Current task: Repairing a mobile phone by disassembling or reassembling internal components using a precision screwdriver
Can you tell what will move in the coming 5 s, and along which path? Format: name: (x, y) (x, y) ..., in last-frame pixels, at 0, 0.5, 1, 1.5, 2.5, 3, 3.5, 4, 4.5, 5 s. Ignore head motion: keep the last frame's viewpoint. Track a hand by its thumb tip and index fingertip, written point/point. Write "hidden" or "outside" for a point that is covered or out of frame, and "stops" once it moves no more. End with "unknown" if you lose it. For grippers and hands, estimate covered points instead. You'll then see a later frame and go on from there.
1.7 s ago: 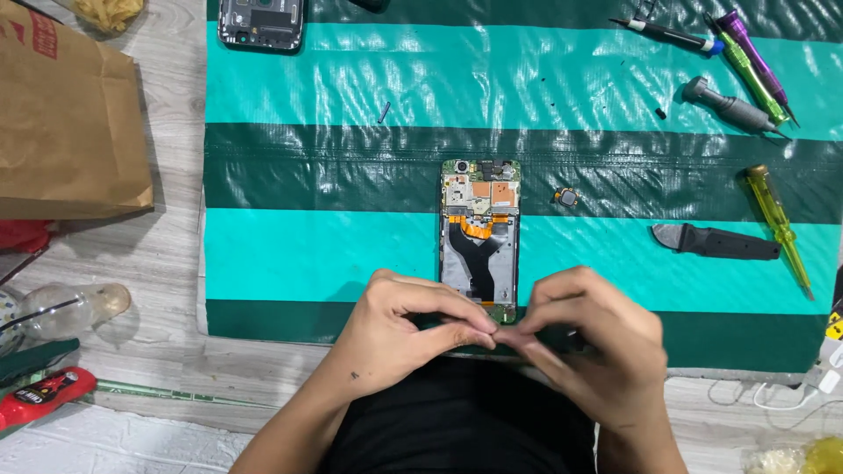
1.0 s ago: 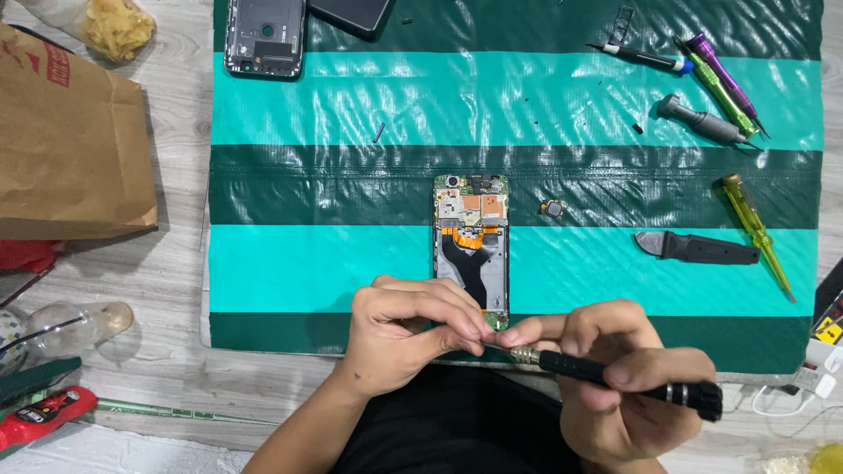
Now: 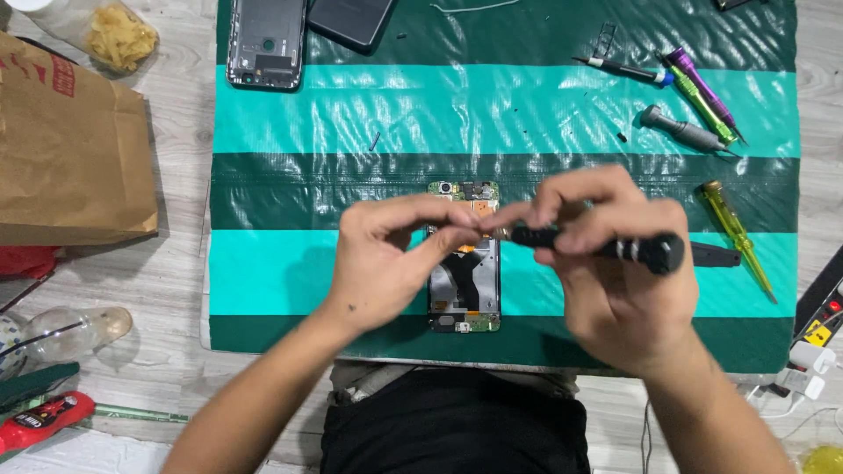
black precision screwdriver: (586, 242) (535, 194) (495, 209) (494, 212) (479, 215) (477, 227) (486, 206) (479, 216) (479, 218) (498, 211)
left hand: (470, 229)/(474, 227) (479, 220)/(473, 222) (480, 234)/(464, 242) (477, 234)/(466, 240) (446, 209)/(466, 199) (491, 241)/(489, 157) (480, 222)/(471, 122) (511, 249)/(483, 113) (504, 235)/(473, 115) (437, 197)/(471, 166)
right hand: (548, 239)/(572, 242) (507, 214)/(528, 183) (482, 221)/(484, 206) (479, 226)/(483, 206) (469, 225)/(469, 193) (466, 228)/(463, 210) (474, 217)/(470, 182) (472, 210)/(463, 197) (457, 224)/(465, 194) (487, 212)/(497, 177)

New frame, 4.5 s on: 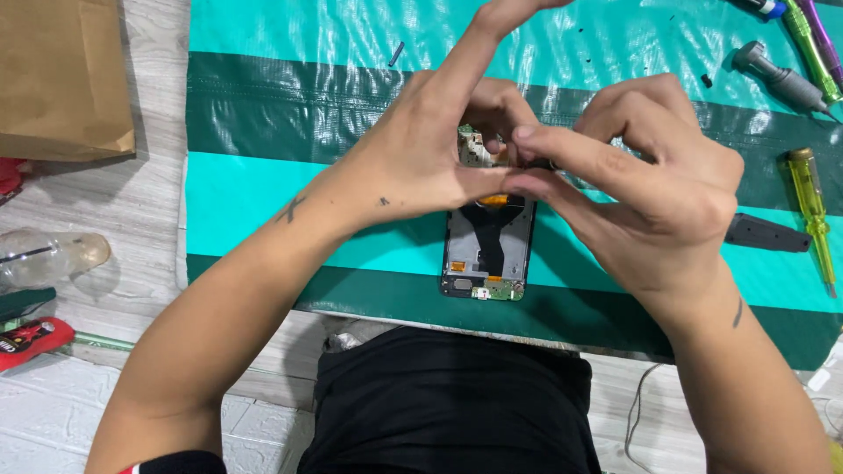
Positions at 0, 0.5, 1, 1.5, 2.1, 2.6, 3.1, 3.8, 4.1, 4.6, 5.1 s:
black precision screwdriver: (540, 161) (565, 154) (566, 151) (605, 141) (687, 125) (632, 163) (623, 227) (603, 229) (614, 222) (603, 214) (611, 207)
small black sensor module with flex cable: (596, 168) (596, 168) (596, 168) (596, 168) (596, 168) (591, 176) (551, 218) (532, 204) (532, 205) (522, 208) (529, 203)
left hand: (563, 188)/(556, 8) (481, 129)/(539, 86) (505, 194)/(501, 177) (523, 169)/(511, 157) (514, 131)/(509, 128) (466, 169)/(480, 154) (486, 181)/(487, 181) (513, 209)/(511, 213) (508, 199)/(500, 210) (500, 198)/(501, 206) (504, 210)/(500, 219)
right hand: (507, 167)/(527, 126) (547, 155)/(575, 105) (549, 142)/(574, 100) (590, 128)/(633, 80) (669, 130)/(639, 86) (598, 183)/(618, 155) (561, 231)/(572, 228) (552, 215)/(550, 206) (540, 222)/(545, 199) (531, 223)/(545, 203) (543, 198)/(543, 192)

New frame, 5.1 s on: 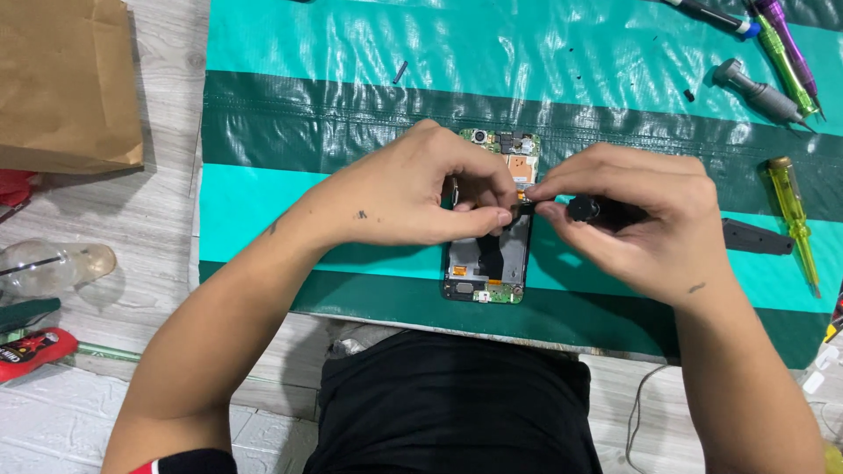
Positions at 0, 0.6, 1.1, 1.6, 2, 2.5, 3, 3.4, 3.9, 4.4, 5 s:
black precision screwdriver: (599, 211) (599, 209) (561, 205) (541, 192) (540, 190) (541, 183) (535, 180) (529, 183) (527, 187) (554, 171) (494, 142)
small black sensor module with flex cable: (523, 207) (525, 205) (506, 194) (501, 182) stops
left hand: (501, 215)/(497, 223) (507, 217)/(506, 224) (475, 187)/(480, 204) (468, 170)/(469, 160) (466, 182)/(480, 152) (483, 187)/(474, 159) (486, 192)/(482, 160) (483, 181)/(495, 155) (483, 187)/(479, 173) (437, 142)/(461, 143) (475, 181)/(473, 159)
right hand: (536, 203)/(536, 198) (528, 215)/(541, 197) (512, 203)/(507, 187) (510, 189)/(497, 168) (513, 187)/(492, 161) (509, 183)/(494, 165) (513, 185)/(497, 165) (518, 184)/(498, 165) (523, 189)/(494, 163) (544, 178)/(513, 143) (460, 153)/(479, 140)

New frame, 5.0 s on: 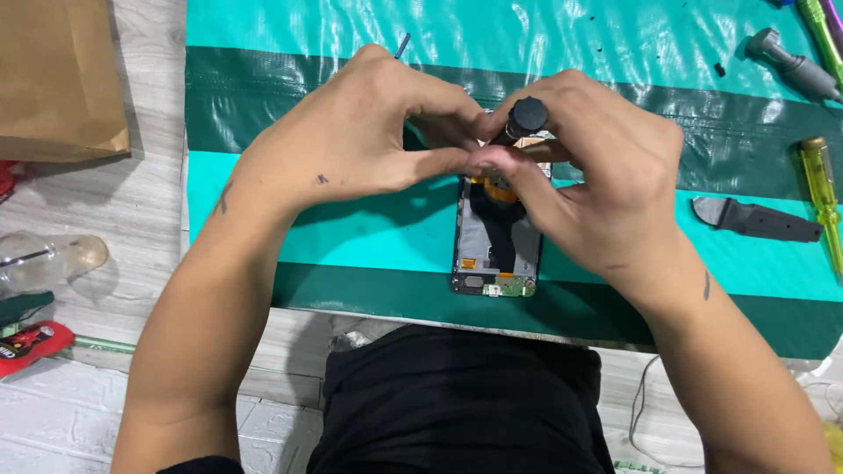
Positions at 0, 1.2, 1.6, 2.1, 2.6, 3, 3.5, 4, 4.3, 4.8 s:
black precision screwdriver: (516, 128) (478, 151) (495, 137) (479, 147) (489, 151) (632, 87) (563, 166) (542, 183) (533, 191) (535, 181)
left hand: (493, 172)/(489, 146) (441, 179)/(550, 58) (489, 194)/(561, 11) (480, 164)/(540, 29) (513, 183)/outside (472, 185)/(485, 166) (488, 171)/(474, 152) (450, 117)/(430, 124) stops
right hand: (477, 140)/(498, 125) (483, 158)/(445, 121) (496, 144)/(464, 94) (461, 176)/(443, 104) (460, 179)/(457, 94) (610, 66)/outside (525, 179)/(513, 151) (517, 181)/(518, 156) (516, 185)/(511, 172) (519, 185)/(507, 153)

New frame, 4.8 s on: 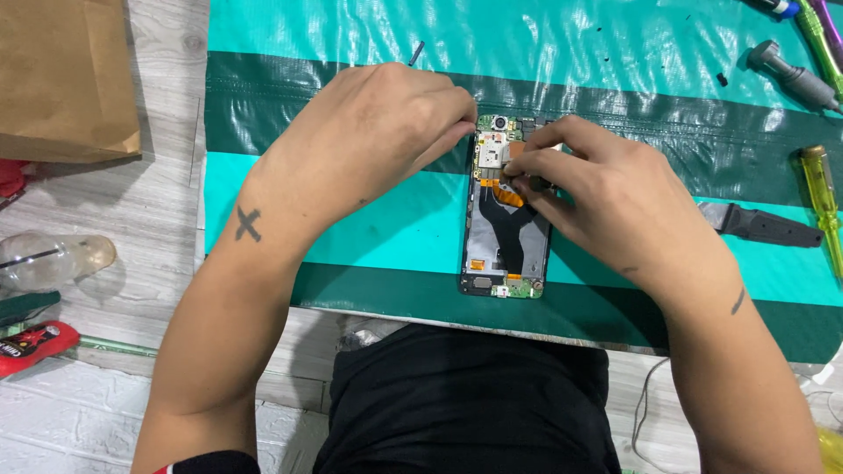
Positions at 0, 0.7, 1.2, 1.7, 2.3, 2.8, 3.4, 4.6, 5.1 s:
black precision screwdriver: (543, 186) (546, 177) (536, 193) (536, 195) (518, 175) (539, 201) (526, 212) (596, 157) (586, 167)
small black sensor module with flex cable: (511, 176) (522, 173) (509, 174) (507, 173) (504, 173) (511, 178) hidden (527, 171) (515, 176)
left hand: (464, 123)/(437, 129) (461, 119)/(431, 130) (459, 117)/(430, 132) (456, 120)/(429, 131) (459, 123)/(437, 133) (474, 132)/(448, 139) (469, 134)/(454, 135) (515, 171)/(516, 157) (493, 134)/(492, 142)
right hand: (526, 190)/(516, 159) (529, 183)/(519, 154) (525, 196)/(513, 173) (522, 197)/(511, 177) (545, 189)/(516, 183) (550, 203)/(511, 175) (527, 208)/(511, 189) (519, 174)/(528, 168) (519, 168)/(521, 163)

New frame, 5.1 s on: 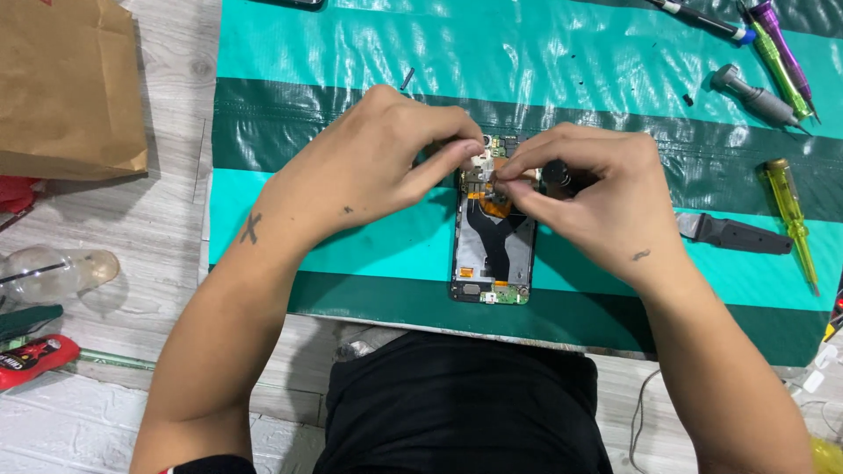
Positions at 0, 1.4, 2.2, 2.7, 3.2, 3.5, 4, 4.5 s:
black precision screwdriver: (561, 176) (511, 210) (504, 216) (509, 204) (527, 195) stops
left hand: (476, 148)/(476, 155) (446, 177)/(449, 190) (437, 180)/(438, 186) (464, 186)/(458, 188) (468, 187)/(462, 179) (468, 187)/(470, 174) (468, 195)/(477, 183) (478, 185)/(462, 176)
right hand: (502, 178)/(503, 174) (489, 202)/(481, 189) (497, 212)/(483, 185) (506, 209)/(483, 186) (509, 198)/(498, 177) (505, 195)/(503, 180) (526, 205)/(499, 178) (512, 196)/(497, 175)

